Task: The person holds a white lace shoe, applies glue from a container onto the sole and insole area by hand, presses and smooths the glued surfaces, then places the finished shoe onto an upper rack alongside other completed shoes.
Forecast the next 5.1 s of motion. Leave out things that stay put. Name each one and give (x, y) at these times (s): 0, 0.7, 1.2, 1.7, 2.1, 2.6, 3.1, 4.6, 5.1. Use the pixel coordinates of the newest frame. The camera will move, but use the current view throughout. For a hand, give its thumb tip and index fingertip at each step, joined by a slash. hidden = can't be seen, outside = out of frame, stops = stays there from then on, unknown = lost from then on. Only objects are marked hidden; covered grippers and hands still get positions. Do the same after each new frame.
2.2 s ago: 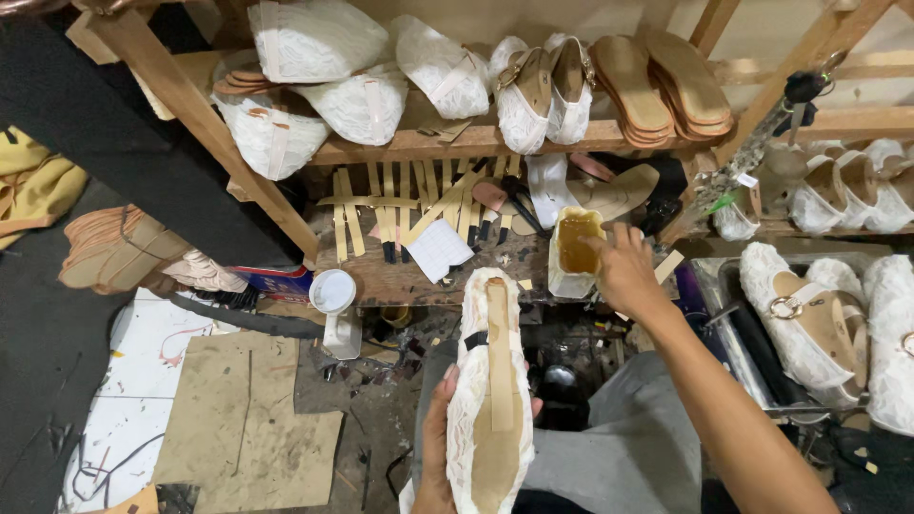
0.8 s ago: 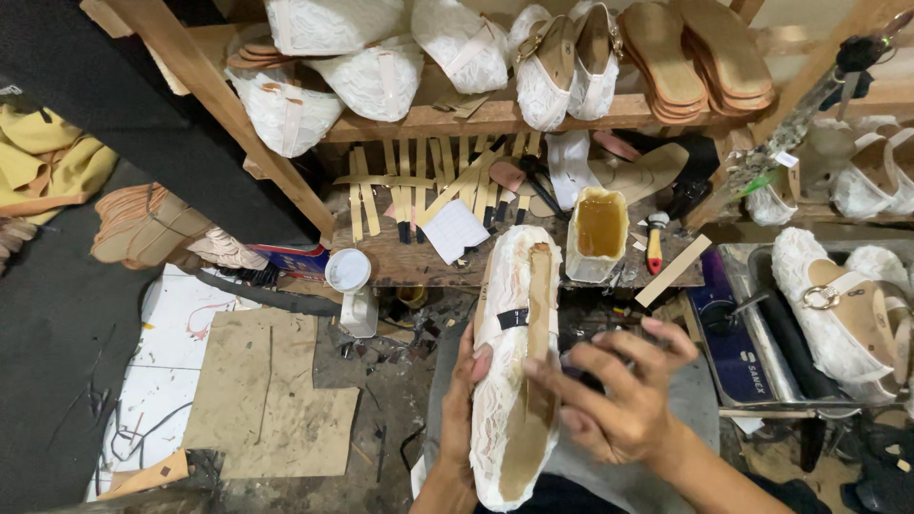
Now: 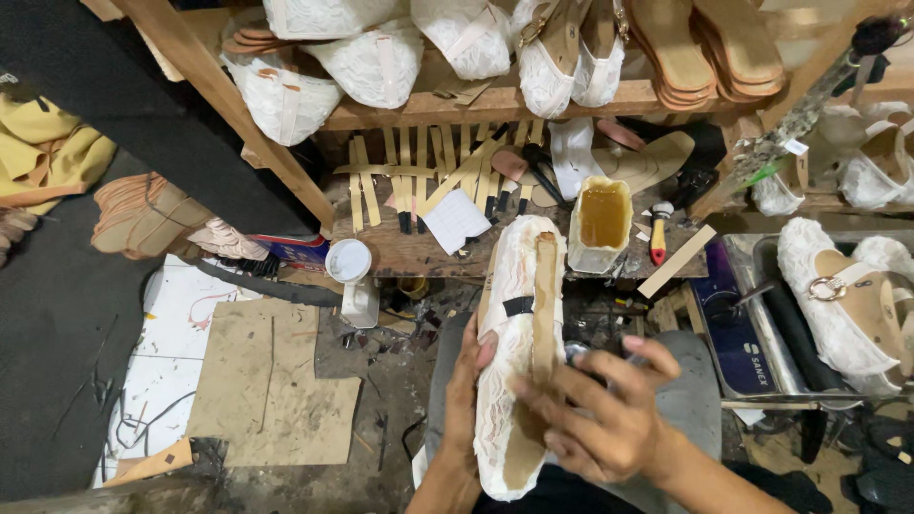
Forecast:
left hand: (486, 338)/(494, 297) (486, 337)/(494, 299) (484, 337)/(492, 297) (484, 339)/(490, 300) (479, 341)/(491, 301) (486, 347)/(500, 306) (490, 351)/(509, 312) (471, 341)/(511, 329) (474, 360)/(524, 335)
right hand: (548, 437)/(529, 386) (541, 460)/(520, 407) (541, 450)/(520, 407) (549, 433)/(526, 391) (554, 411)/(527, 376) (567, 387)/(543, 353) (567, 378)/(552, 337) (559, 377)/(520, 367) (574, 310)/(543, 292)

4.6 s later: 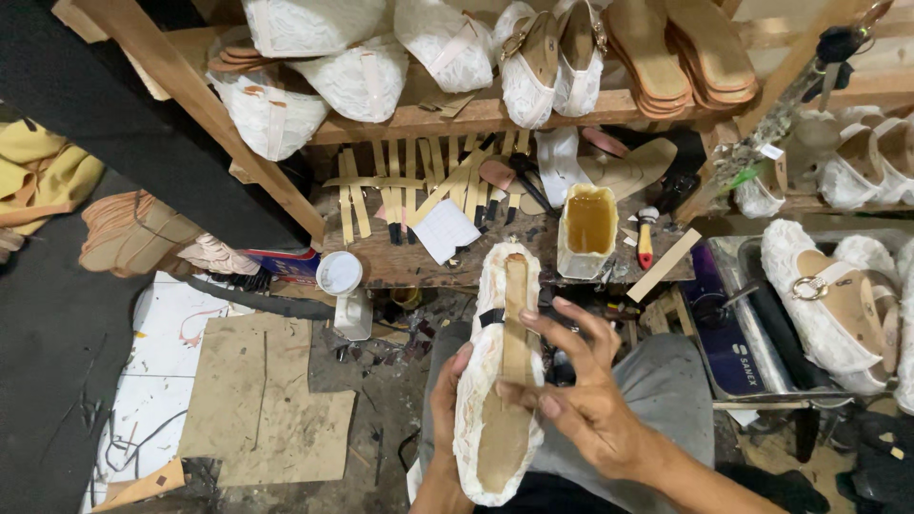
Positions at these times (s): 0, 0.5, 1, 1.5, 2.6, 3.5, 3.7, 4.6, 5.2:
white lace shoe: (500, 374) (505, 380) (501, 380) (521, 350) (499, 349) (515, 337) (515, 340) (523, 343) (524, 344)
left hand: (463, 351)/(503, 337) (466, 370)/(516, 343) (464, 357)/(515, 342) (514, 428)/(473, 320) (539, 400)/(467, 352) (546, 388)/(499, 353) (546, 391)/(498, 355) (553, 397)/(500, 354) (554, 402)/(503, 350)
right hand: (550, 384)/(512, 375) (563, 317)/(532, 299) (587, 370)/(566, 311) (617, 293)/(613, 262) (612, 248)/(579, 231) (595, 400)/(525, 348) (582, 403)/(536, 354) (578, 419)/(534, 374) (577, 437)/(532, 397)

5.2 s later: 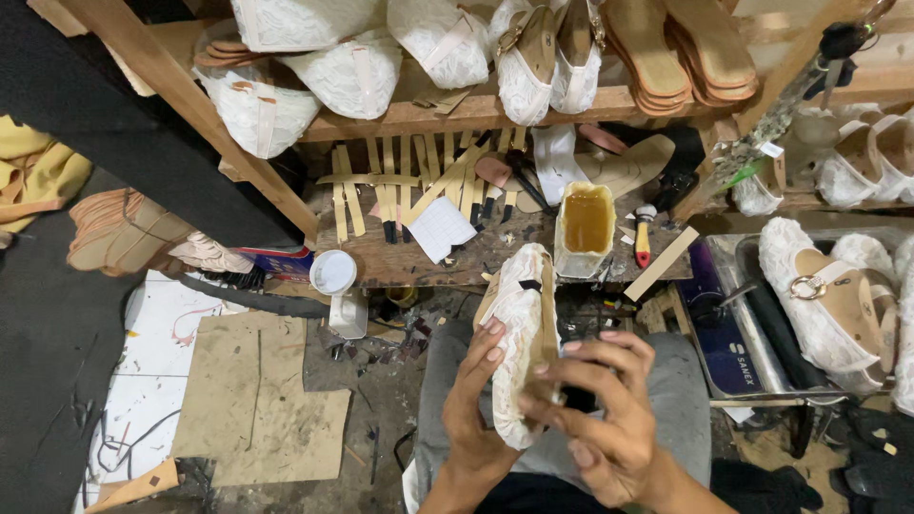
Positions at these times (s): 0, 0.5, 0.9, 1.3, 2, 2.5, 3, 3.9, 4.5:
right hand: (574, 442)/(528, 400) (569, 444)/(528, 410) (572, 392)/(537, 361) (616, 309)/(577, 292) (592, 310)/(564, 301) (606, 393)/(529, 368) (604, 395)/(532, 374) (590, 391)/(533, 368) (591, 411)/(539, 384)

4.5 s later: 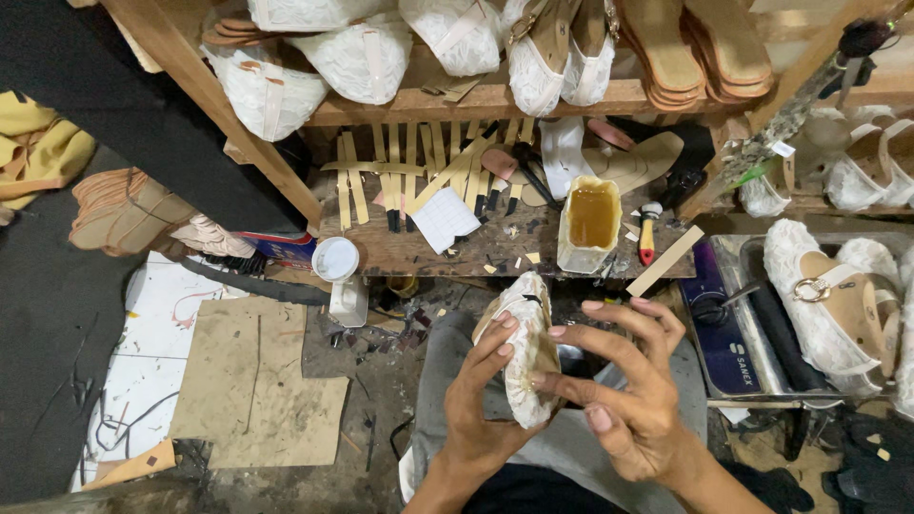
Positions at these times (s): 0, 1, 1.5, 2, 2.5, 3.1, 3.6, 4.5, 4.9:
white lace shoe: (523, 351) (535, 361) (539, 370) (537, 377) (542, 382) (498, 403) (513, 407) (519, 406) (521, 408)
left hand: (558, 400)/(508, 346) (559, 413)/(508, 342) (562, 417)/(511, 338) (561, 425)/(511, 334) (561, 429)/(514, 334) (431, 381)/(477, 312) (464, 390)/(488, 316) (514, 407)/(499, 332) (505, 406)/(497, 332)
right hand: (591, 404)/(539, 376) (577, 415)/(538, 383) (570, 413)/(536, 376) (565, 421)/(534, 381) (571, 429)/(537, 385) (605, 246)/(579, 224) (610, 249)/(589, 247) (635, 369)/(546, 330) (611, 407)/(532, 360)

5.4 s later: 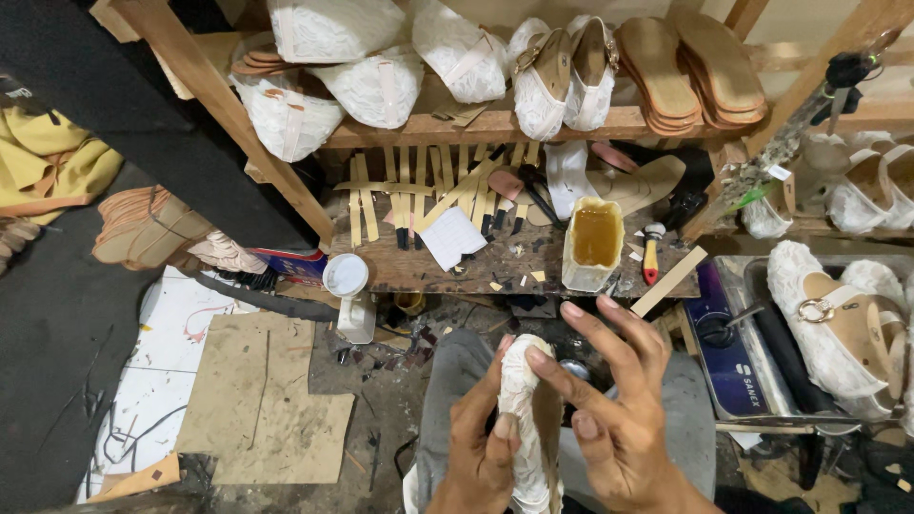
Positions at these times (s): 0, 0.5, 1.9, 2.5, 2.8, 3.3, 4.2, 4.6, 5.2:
white lace shoe: (530, 428) (528, 426) (527, 424) (529, 431) (531, 430) (530, 432) (503, 432) stops
left hand: (504, 413)/(505, 343) (500, 405)/(505, 338) (495, 394)/(509, 335) (508, 401)/(514, 337) (512, 413)/(519, 341) (511, 412)/(522, 345) (451, 402)/(519, 344) (448, 402)/(508, 351) (440, 402)/(504, 349)
right hand: (585, 410)/(535, 358) (566, 418)/(538, 364) (557, 434)/(540, 385) (568, 423)/(547, 378) (583, 408)/(554, 370) (591, 399)/(558, 365) (628, 450)/(582, 377) (611, 451)/(567, 386) (596, 453)/(549, 399)

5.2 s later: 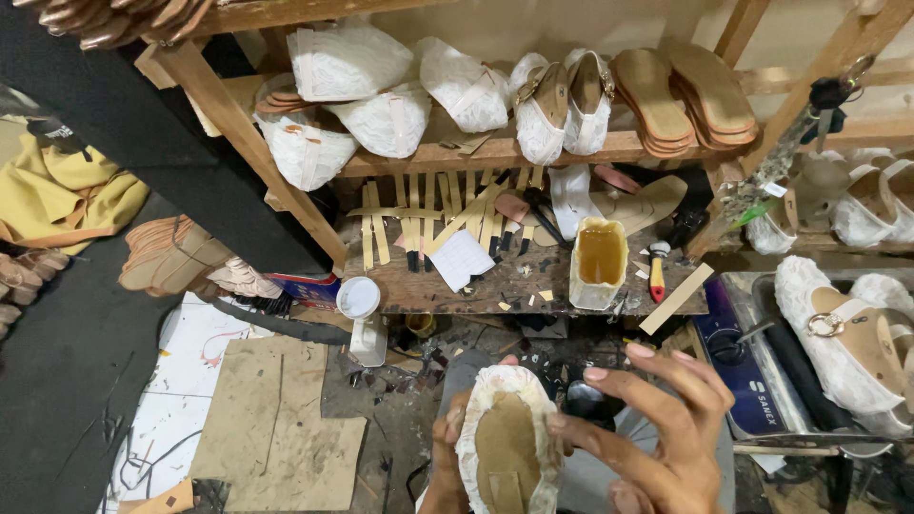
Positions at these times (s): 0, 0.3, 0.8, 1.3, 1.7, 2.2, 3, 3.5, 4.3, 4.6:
white lace shoe: (510, 448) (510, 450) (492, 432) (517, 424) (549, 428) (547, 431) (548, 434) (546, 435) (519, 419) (520, 414)
left hand: (450, 420)/(513, 368) (452, 411)/(511, 362) (444, 376)/(504, 358) (471, 393)/(486, 349) (524, 418)/(523, 354) (516, 417)/(522, 355) (507, 405)/(528, 353) (508, 404)/(529, 355) (473, 402)/(494, 365) (489, 424)/(494, 370)
right hand: (602, 463)/(556, 413) (591, 453)/(551, 404) (633, 281)/(615, 242) (629, 289)/(609, 285) (641, 418)/(565, 352) (611, 419)/(562, 356) (598, 442)/(562, 378) (586, 468)/(558, 404) (621, 286)/(594, 265) (627, 302)/(610, 299)

